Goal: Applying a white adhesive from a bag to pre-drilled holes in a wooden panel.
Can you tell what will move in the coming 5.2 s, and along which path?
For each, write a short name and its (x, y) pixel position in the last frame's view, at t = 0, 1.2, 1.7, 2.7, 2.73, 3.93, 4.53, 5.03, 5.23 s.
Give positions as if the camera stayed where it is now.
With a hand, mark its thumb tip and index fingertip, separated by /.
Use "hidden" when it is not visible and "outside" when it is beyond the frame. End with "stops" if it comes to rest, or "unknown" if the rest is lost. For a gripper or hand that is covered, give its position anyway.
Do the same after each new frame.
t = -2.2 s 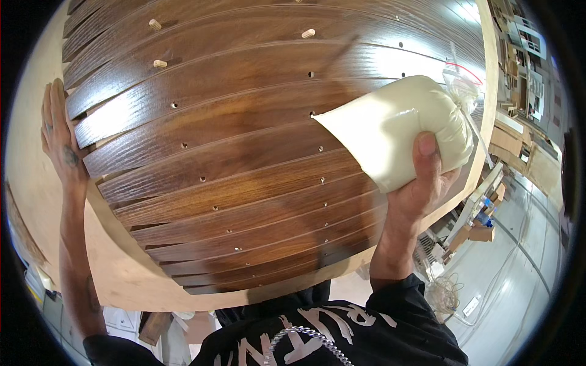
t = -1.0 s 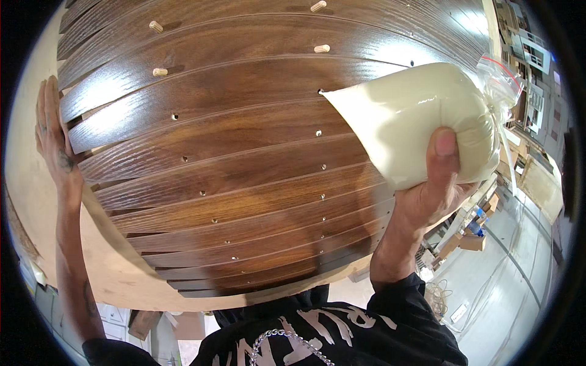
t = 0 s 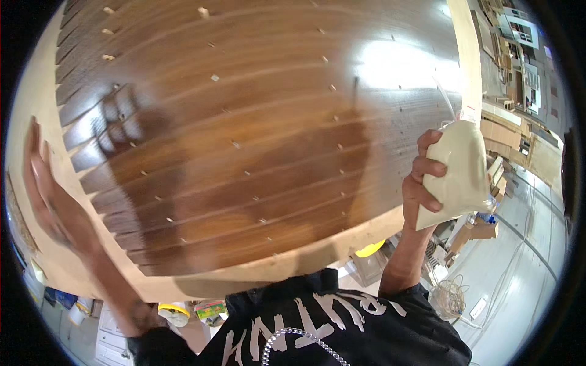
plastic bag of white adhesive: (457, 172) (399, 225) (396, 226) (401, 216) (401, 216) (401, 197) (413, 178) (404, 174) (409, 176)
left hand: (33, 155)/(35, 121) (301, 262)/(254, 224) (304, 263)/(257, 222) (315, 273)/(266, 224) (315, 273)/(266, 223) (290, 255)/(274, 225) (291, 253)/(282, 225) (289, 253)/(285, 225) (290, 255)/(287, 227)
right hand: (487, 176)/(459, 125) (393, 256)/(411, 214) (396, 257)/(415, 217) (409, 237)/(428, 196) (409, 237)/(428, 196) (414, 217)/(432, 174) (431, 193)/(436, 157) (406, 194)/(423, 159) (418, 191)/(434, 152)

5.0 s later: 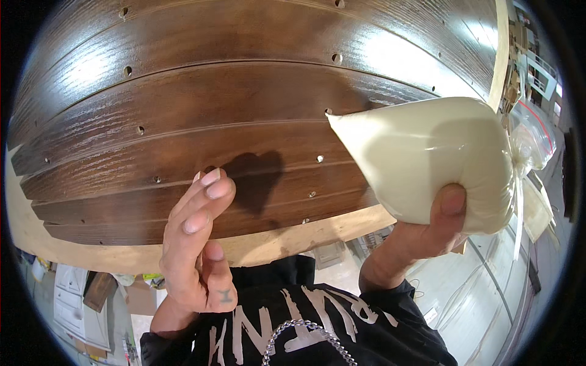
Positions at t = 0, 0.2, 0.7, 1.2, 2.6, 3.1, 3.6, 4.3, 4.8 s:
plastic bag of white adhesive: (435, 160) (450, 165) (457, 117) (457, 121) (476, 40) (462, 32) outside outside outside
left hand: (207, 249)/(195, 199) (210, 252)/(199, 205) (217, 256)/(220, 202) (212, 256)/(216, 205) (218, 253)/(220, 213) (217, 253)/(216, 214) (219, 254)/(226, 216) (219, 255)/(231, 221) (223, 252)/(232, 224)
right hand: (438, 193)/(463, 147) (469, 196)/(489, 140) (510, 179)/(497, 93) (484, 147)/(490, 109) (490, 58)/(514, 49) (488, 23)/(493, 28) unknown

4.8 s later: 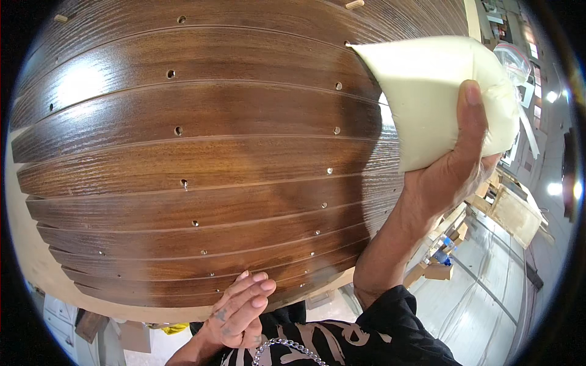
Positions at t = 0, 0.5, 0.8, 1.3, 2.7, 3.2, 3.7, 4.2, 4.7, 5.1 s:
plastic bag of white adhesive: (440, 99) (436, 95) (478, 198) (432, 262) (404, 251) (421, 240) (417, 239) (425, 243) (426, 230) (428, 231)
left hand: (253, 309)/(263, 294) (251, 309)/(260, 293) (251, 310)/(262, 290) (255, 320)/(201, 302) (234, 313)/(224, 272) (239, 317)/(230, 275) (231, 317)/(220, 273) (237, 317)/(221, 274) (234, 317)/(209, 275) (237, 322)/(213, 275)
right hand: (469, 88)/(479, 72) (461, 87)/(471, 75) (500, 207)/(492, 170) (446, 271)/(442, 237) (411, 275)/(420, 241) (433, 261)/(437, 233) (429, 258)/(436, 230) (437, 263)/(444, 232) (434, 245)/(444, 221) (441, 247)/(448, 221)

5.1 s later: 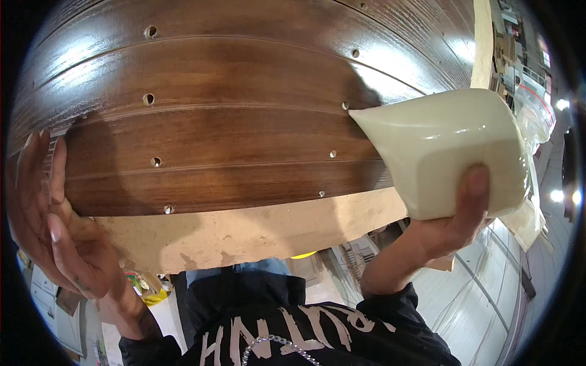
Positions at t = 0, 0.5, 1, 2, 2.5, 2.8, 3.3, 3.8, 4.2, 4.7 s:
plastic bag of white adhesive: (452, 149) (464, 116) (462, 110) (463, 69) (476, 45) (469, 34) (480, 35) (473, 2) outside (516, 145)
left hand: (39, 222)/(44, 143) (47, 223)/(52, 142) (42, 225)/(49, 146) (51, 232)/(23, 172) (52, 234)/(25, 171) (56, 236)/(26, 170) (55, 237)/(27, 174) (60, 241)/(33, 179) (60, 240)/(30, 180) (48, 209)/(32, 142)
right hand: (486, 173)/(483, 138) (502, 124)/(494, 102) (500, 117)/(497, 98) (499, 65)/(502, 56) (515, 46)/(507, 32) (501, 20)/(501, 16) (507, 19)/(505, 16) unknown

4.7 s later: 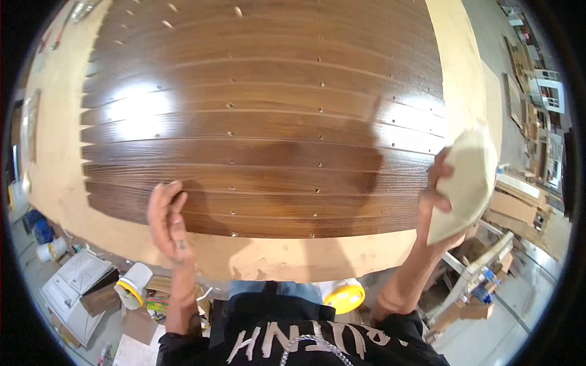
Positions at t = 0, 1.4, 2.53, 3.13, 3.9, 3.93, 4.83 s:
plastic bag of white adhesive: (465, 186) (391, 67) (398, 61) (389, 45) (454, 79) (457, 83) (467, 251)
left hand: (171, 219)/(157, 185) (180, 26)/(195, 2) (185, 21)/(194, 0) (184, 26)/(196, 4) (181, 25)/(184, 7) (181, 29)/(185, 8) (276, 97)/(283, 71)
right hand: (487, 194)/(471, 148) (396, 56)/(415, 55) (396, 52)/(428, 50) (386, 35)/(418, 32) (473, 76)/(449, 60) (479, 82)/(453, 60) (481, 263)/(477, 228)

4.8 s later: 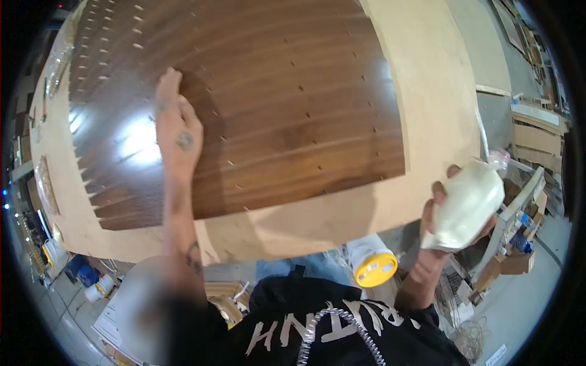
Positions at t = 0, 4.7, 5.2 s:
plastic bag of white adhesive: (467, 204) (398, 106) (384, 83)
right hand: (491, 219)/(476, 169) (401, 101)/(422, 79) (383, 71)/(407, 49)

